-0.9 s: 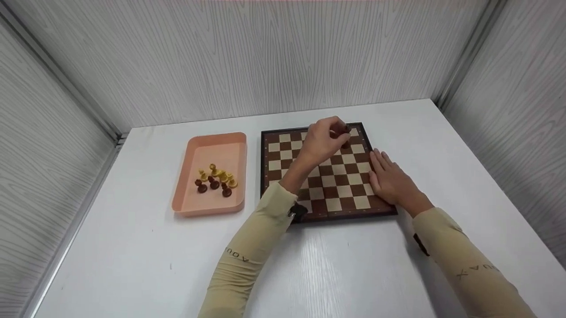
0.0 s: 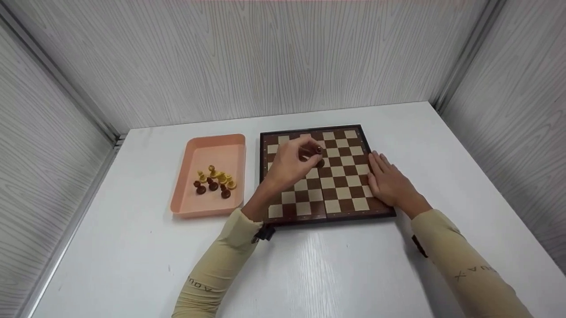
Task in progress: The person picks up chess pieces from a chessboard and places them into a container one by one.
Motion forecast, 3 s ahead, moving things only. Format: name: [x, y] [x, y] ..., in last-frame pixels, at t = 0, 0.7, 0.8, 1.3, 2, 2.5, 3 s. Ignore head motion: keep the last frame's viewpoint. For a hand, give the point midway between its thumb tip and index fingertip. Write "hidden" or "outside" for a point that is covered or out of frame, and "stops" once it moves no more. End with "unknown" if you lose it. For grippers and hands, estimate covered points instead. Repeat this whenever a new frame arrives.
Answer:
dark brown chess pawn: hidden [296, 169] [290, 171] [265, 173] [226, 189] [215, 192] [214, 200]

